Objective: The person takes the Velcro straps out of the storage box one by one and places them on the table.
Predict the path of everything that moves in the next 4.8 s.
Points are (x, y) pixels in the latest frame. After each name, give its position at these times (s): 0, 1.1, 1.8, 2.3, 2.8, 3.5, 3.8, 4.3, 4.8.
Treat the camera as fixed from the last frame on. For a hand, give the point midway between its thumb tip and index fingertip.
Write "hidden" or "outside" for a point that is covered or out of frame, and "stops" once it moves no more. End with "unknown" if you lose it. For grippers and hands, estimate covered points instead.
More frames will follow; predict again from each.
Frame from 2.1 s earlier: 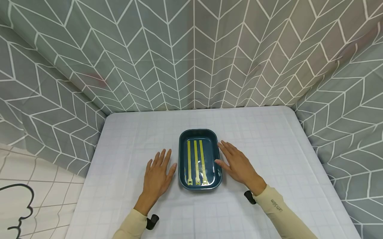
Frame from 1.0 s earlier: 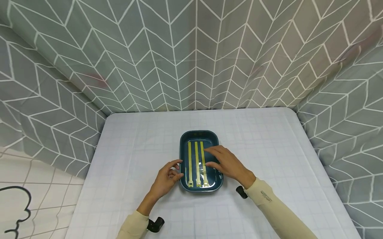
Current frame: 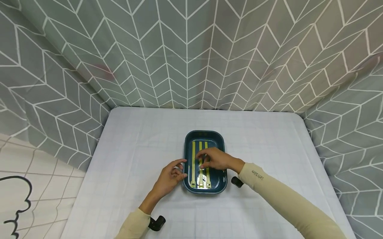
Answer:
yellow Velcro strap: (193, 164) (193, 164) (193, 165) (193, 165) (193, 164) (194, 159) (195, 155) (201, 151) (212, 145)
right hand: (197, 164) (192, 164) (191, 164) (192, 164) (191, 165) (194, 159) (196, 154) (204, 149) (214, 146)

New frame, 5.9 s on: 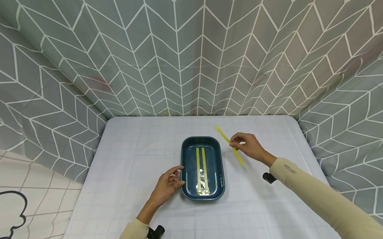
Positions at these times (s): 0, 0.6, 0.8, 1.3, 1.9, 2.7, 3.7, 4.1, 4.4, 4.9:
yellow Velcro strap: (231, 145) (242, 150) (244, 154) (250, 163) (251, 167) stops
right hand: (230, 145) (242, 151) (245, 153) (250, 162) (251, 166) (252, 167) (246, 158) (234, 155) (226, 154) (213, 155)

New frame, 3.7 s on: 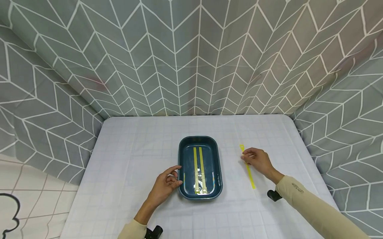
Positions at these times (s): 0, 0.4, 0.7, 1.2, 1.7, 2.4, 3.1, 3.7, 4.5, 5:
right hand: (243, 157) (231, 155) (223, 153) (210, 154) (201, 158) (194, 167) (193, 174) (193, 177) (194, 177) (190, 170)

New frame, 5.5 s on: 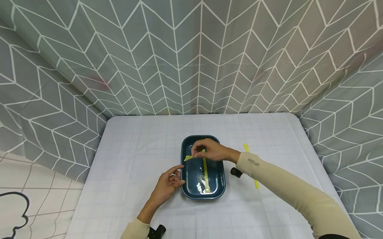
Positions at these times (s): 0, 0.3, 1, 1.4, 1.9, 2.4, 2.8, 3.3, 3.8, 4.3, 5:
yellow Velcro strap: (197, 157) (201, 157) (216, 149) (227, 151) (236, 160) (240, 164) stops
right hand: (191, 158) (194, 155) (212, 142) (224, 145) (234, 154) (239, 158) (239, 159) (240, 160) (233, 154) (217, 154) (202, 164)

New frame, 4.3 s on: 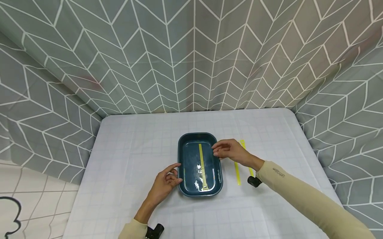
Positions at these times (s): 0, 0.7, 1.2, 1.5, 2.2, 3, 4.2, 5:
yellow Velcro strap: (202, 167) (202, 167) (202, 167) (202, 167) (202, 167) (200, 167) (198, 155) (212, 144)
right hand: (214, 152) (199, 162) (200, 164) (199, 166) (201, 172) (197, 173) (192, 154) (210, 137)

